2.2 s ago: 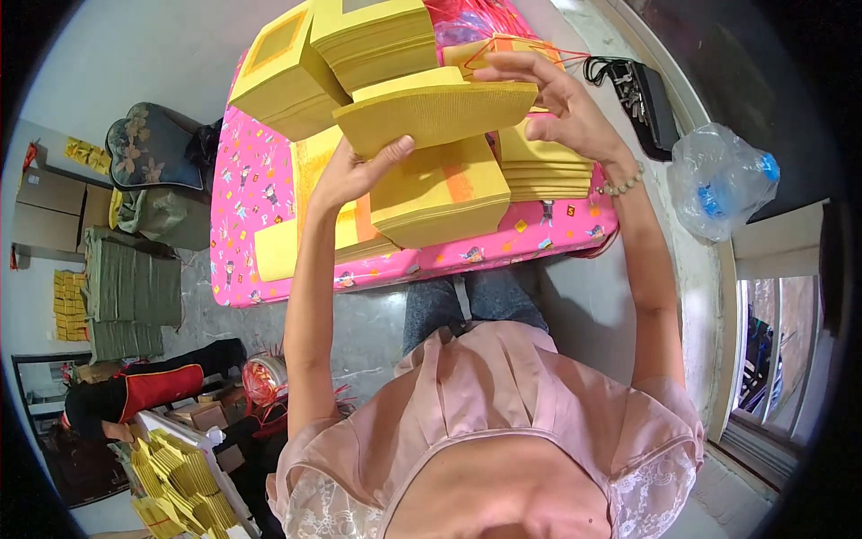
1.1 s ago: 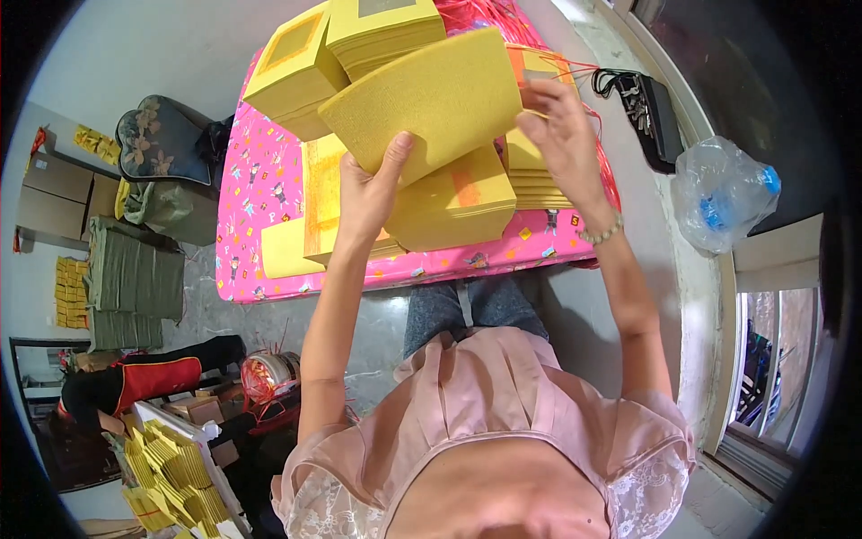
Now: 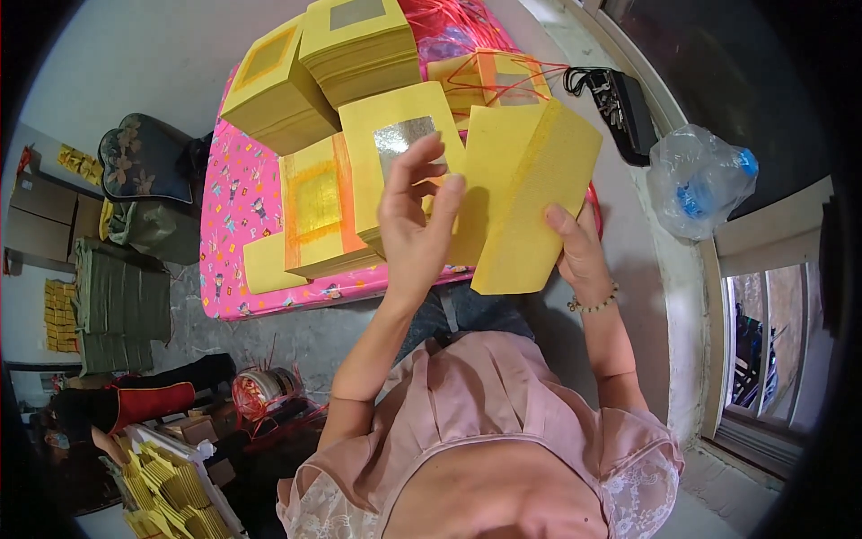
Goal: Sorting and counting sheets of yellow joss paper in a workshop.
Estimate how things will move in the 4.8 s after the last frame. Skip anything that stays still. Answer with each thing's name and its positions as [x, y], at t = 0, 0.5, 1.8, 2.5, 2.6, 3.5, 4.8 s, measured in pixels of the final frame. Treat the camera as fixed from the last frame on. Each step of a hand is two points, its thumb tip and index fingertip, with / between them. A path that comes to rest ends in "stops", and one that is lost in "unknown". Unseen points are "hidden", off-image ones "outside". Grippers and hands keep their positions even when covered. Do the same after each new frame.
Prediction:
yellow joss paper bundle with silver foil: [528, 193] [536, 202] [550, 216] [554, 214] [552, 214] [561, 231] [543, 244]
left hand: [463, 181]/[432, 138] [498, 188]/[507, 162] [535, 206]/[530, 176] [540, 196]/[545, 185] [537, 200]/[542, 189] [540, 230]/[540, 203] [523, 245]/[524, 229]
right hand: [545, 207]/[531, 174] [530, 212]/[539, 172] [583, 188]/[569, 172] [580, 179]/[563, 176] [579, 180]/[562, 177] [594, 190]/[581, 176] [555, 287]/[547, 292]

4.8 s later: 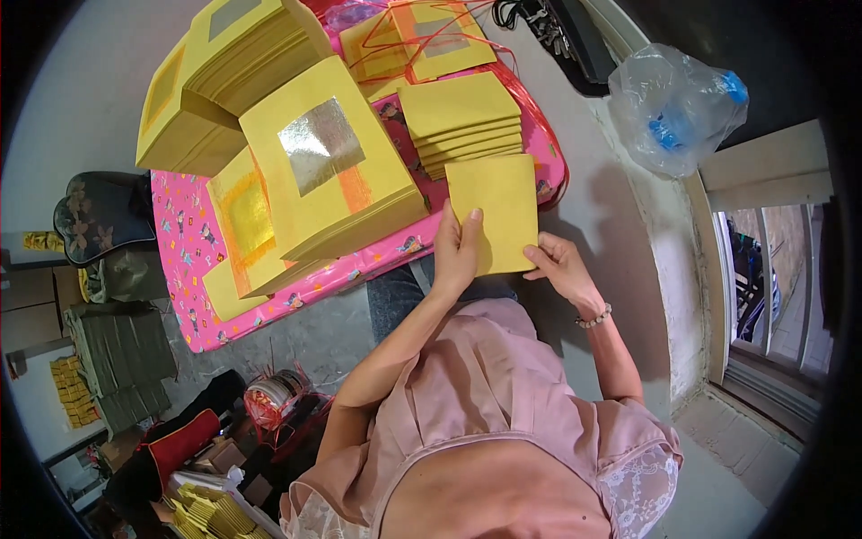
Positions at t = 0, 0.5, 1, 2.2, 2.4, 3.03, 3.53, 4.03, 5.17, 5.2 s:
yellow joss paper bundle with silver foil: [494, 213] [523, 226] [497, 96] [456, 105] stops
left hand: [479, 210]/[476, 191] [502, 234]/[491, 223] [519, 251]/[529, 219] [483, 180]/[469, 137] [481, 184]/[469, 140] [489, 193]/[469, 148] [365, 386]/[365, 382] [371, 415]/[374, 412] [366, 411]/[367, 409] [365, 410]/[366, 408]
right hand: [525, 246]/[517, 252] [550, 221]/[557, 183] [556, 101]/[550, 92] [496, 104]/[507, 93] [479, 119]/[484, 83] [479, 124]/[477, 94] [492, 94]/[489, 79] [513, 136]/[507, 127] [476, 191]/[465, 161] [477, 191]/[465, 161]

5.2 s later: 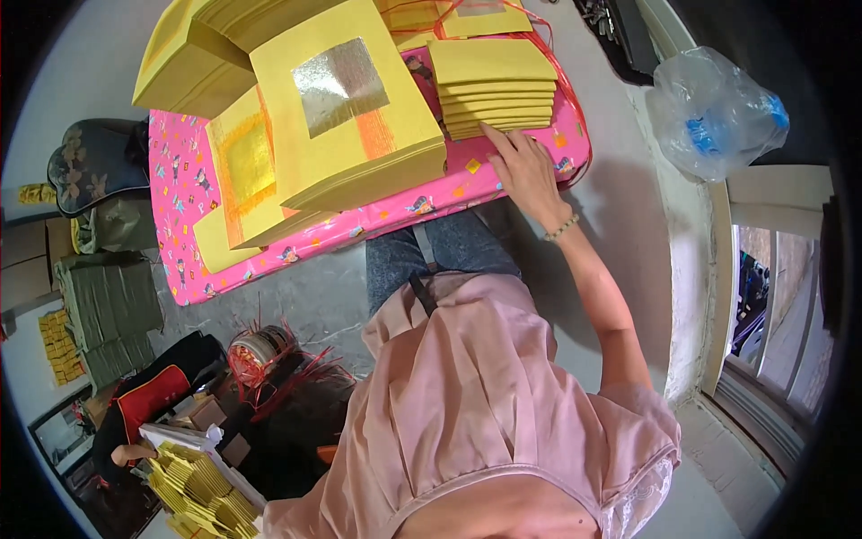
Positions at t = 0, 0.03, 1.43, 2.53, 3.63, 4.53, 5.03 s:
yellow joss paper bundle with silver foil: [341, 92] [341, 92] [341, 92] [333, 88] [341, 82] [336, 65] [333, 66]
left hand: [352, 377]/[354, 374] [352, 376]/[353, 373] [338, 184]/[321, 151] [335, 166]/[329, 158] [311, 122]/[312, 112] [293, 75]/[248, 51] [329, 97]/[341, 61]
right hand: [494, 158]/[487, 125] [494, 158]/[487, 125] [417, 151]/[406, 115] [407, 128]/[409, 122] [378, 102]/[366, 87] [364, 48]/[384, 47] [362, 46]/[382, 47]

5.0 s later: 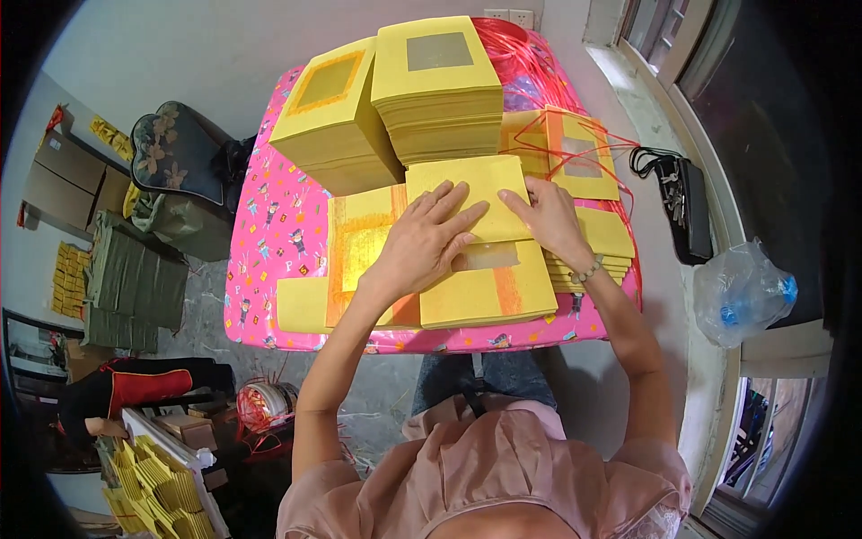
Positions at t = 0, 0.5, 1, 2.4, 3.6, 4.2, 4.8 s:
yellow joss paper bundle with silver foil: [469, 199] [468, 199] [469, 202] [469, 198] [562, 157] [585, 223] [582, 230]
left hand: [468, 234]/[485, 205] [467, 234]/[485, 203] [471, 239]/[486, 207] [465, 234]/[478, 195] [530, 170]/[496, 125] [558, 222]/[549, 189] [547, 237]/[546, 222]
right hand: [501, 194]/[511, 196] [501, 193]/[512, 197] [502, 195]/[514, 199] [484, 238]/[500, 227] [599, 180]/[588, 177] [602, 229]/[614, 219] [603, 243]/[621, 221]

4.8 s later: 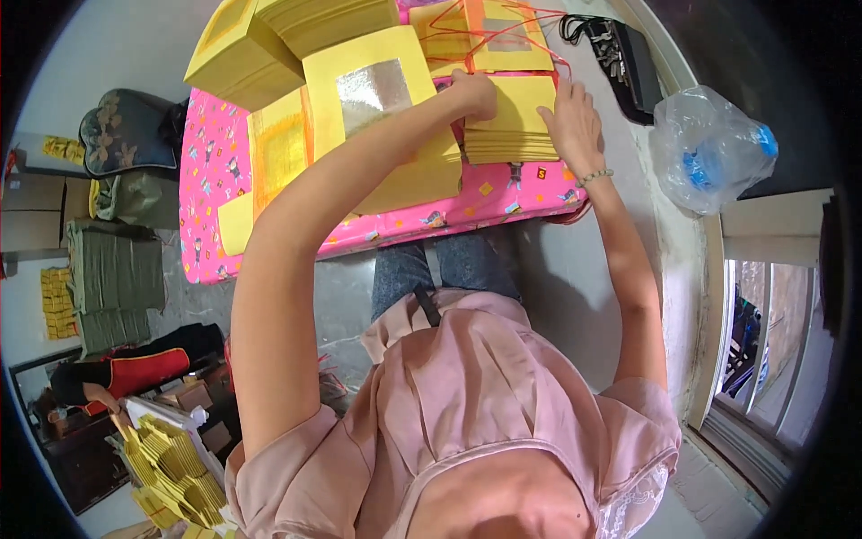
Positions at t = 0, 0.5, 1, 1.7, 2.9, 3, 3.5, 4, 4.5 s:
yellow joss paper bundle with silver foil: [515, 104] [494, 120] [477, 74] stops
yellow joss paper bundle with gold foil: [280, 151] [280, 151] [280, 151] [280, 151] [299, 162] stops
left hand: [477, 114]/[477, 102] [519, 108]/[507, 78] [279, 173]/[276, 147] [264, 232]/[259, 219] [299, 235]/[294, 218] [297, 233]/[293, 218] [293, 215]/[291, 205] stops
right hand: [540, 113]/[557, 90] [495, 127]/[504, 96] [512, 96]/[516, 82] [318, 127]/[331, 117] [344, 208]/[344, 190] [341, 202]/[342, 185] [332, 189]/[337, 174] stops

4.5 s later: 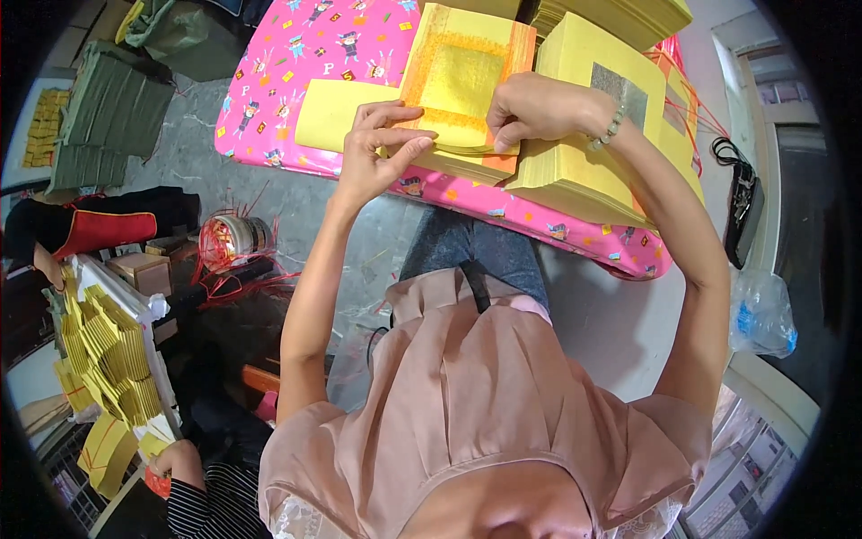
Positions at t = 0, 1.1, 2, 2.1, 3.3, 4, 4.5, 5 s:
yellow joss paper bundle with gold foil: [465, 81] [468, 54] [471, 54] [471, 54] [464, 52] [468, 52] stops
left hand: [428, 146]/[429, 133] [449, 104]/[461, 61] [491, 107]/[484, 51] [491, 106]/[484, 51] [485, 109]/[474, 63] [488, 112]/[476, 66] [463, 112]/[458, 56] [452, 107]/[454, 60]
right hand: [501, 149]/[512, 139] [501, 42]/[514, 38] [485, 32]/[479, 26] [484, 32]/[476, 25] [480, 89]/[482, 85] [486, 98]/[468, 91] [492, 92]/[516, 99] [485, 87]/[506, 89]

